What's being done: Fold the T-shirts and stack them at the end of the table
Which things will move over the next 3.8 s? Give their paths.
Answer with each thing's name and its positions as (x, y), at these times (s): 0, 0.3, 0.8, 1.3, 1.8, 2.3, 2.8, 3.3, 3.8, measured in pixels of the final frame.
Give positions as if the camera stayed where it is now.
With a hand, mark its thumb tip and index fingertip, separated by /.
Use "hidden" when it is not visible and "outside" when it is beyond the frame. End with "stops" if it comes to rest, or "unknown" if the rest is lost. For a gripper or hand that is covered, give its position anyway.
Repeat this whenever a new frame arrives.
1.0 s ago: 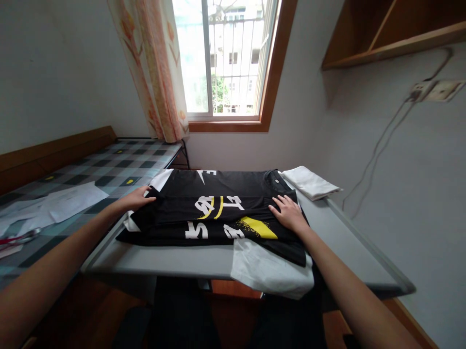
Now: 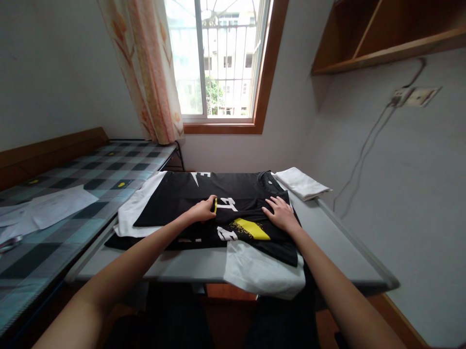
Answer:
left hand: (214, 215)/(217, 199) (216, 213)/(217, 199) (227, 212)/(226, 205) (221, 220)/(224, 206) (216, 219)/(219, 206) (219, 221)/(220, 206) (219, 220)/(221, 207) (208, 206)/(208, 199) (183, 203)/(176, 209)

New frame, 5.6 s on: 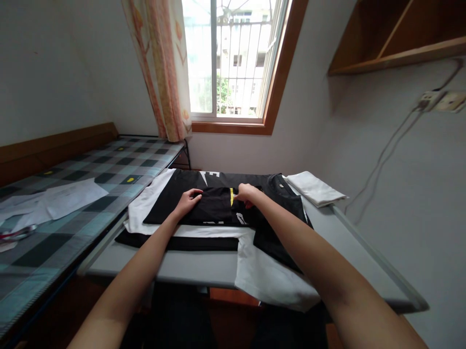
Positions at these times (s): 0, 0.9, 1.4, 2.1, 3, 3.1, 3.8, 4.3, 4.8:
black T-shirt with yellow and white print: (222, 206) (235, 207) (236, 208) (236, 206) (230, 205) stops
left hand: (202, 196)/(203, 194) (246, 191)/(241, 192) (252, 191)/(246, 188) (238, 188)/(234, 182) (248, 226)/(248, 220) (247, 224)/(247, 220) (241, 222)/(243, 218) (244, 223)/(240, 223) (238, 222)/(241, 208)
right hand: (231, 191)/(234, 187) (272, 227)/(257, 212) (257, 220)/(254, 219) (256, 214)/(249, 201) (271, 217)/(267, 213) (270, 216)/(267, 213) (269, 222)/(262, 221) (259, 219)/(262, 223) (231, 197)/(231, 190)

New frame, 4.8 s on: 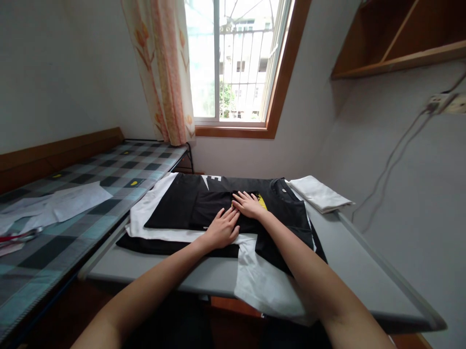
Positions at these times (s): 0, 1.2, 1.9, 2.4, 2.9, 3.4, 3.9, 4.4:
left hand: (239, 227)/(242, 213) (244, 230)/(243, 212) (252, 205)/(248, 196) (258, 220)/(256, 203) (220, 210)/(220, 202) (208, 204)/(206, 196) (202, 205)/(194, 210) (203, 203)/(197, 207)
right hand: (232, 202)/(232, 194) (253, 204)/(253, 197) (254, 204)/(254, 197) (257, 203)/(256, 196) (261, 202)/(267, 210) (260, 202)/(262, 207) (258, 205)/(261, 206) (263, 204)/(265, 205)

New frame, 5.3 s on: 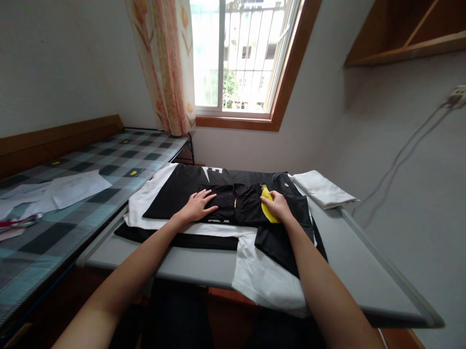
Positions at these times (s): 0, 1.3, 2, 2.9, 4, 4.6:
black T-shirt with yellow and white print: (232, 204) (216, 201) stops
left hand: (216, 208)/(217, 196) (209, 194)/(203, 181) (204, 196)/(204, 190) (204, 191)/(205, 184) (201, 192)/(196, 194) (200, 192)/(198, 184)
right hand: (262, 197)/(264, 197) (227, 188)/(228, 183) (216, 201)/(218, 191) (213, 204)/(213, 192) (229, 193)/(235, 198) (222, 202)/(231, 207)

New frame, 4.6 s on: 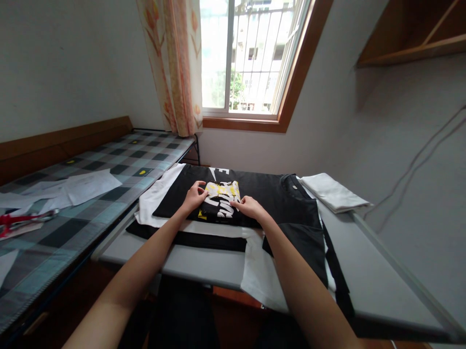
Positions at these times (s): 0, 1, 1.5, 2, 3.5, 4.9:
black T-shirt with yellow and white print: (221, 202) (233, 197) stops
left hand: (207, 192)/(206, 184) (213, 202)/(219, 190) (219, 207)/(220, 200) (218, 201)/(218, 195) (219, 202)/(219, 198) (216, 190)/(213, 185)
right hand: (229, 202)/(239, 209) (250, 194)/(257, 183) (255, 193)/(256, 188) (253, 199)/(254, 196) stops

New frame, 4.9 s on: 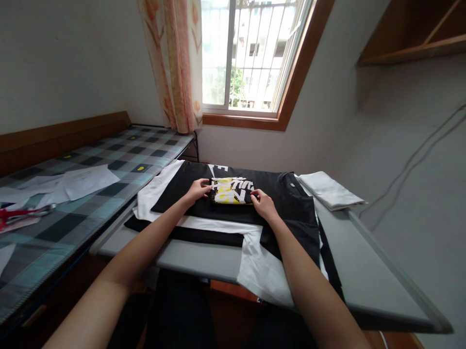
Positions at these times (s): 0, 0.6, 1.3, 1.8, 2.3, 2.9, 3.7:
left hand: (214, 187)/(212, 182) (216, 179)/(213, 180) (219, 181)/(215, 179) (218, 180)/(214, 177) (228, 190)/(231, 183) (230, 191)/(229, 183) (229, 191)/(225, 181)
right hand: (252, 196)/(251, 195) (252, 197)/(250, 195) (252, 197)/(250, 195) (257, 196)/(253, 194) (251, 181)/(251, 182) (252, 182)/(251, 180) (242, 192)/(245, 184)

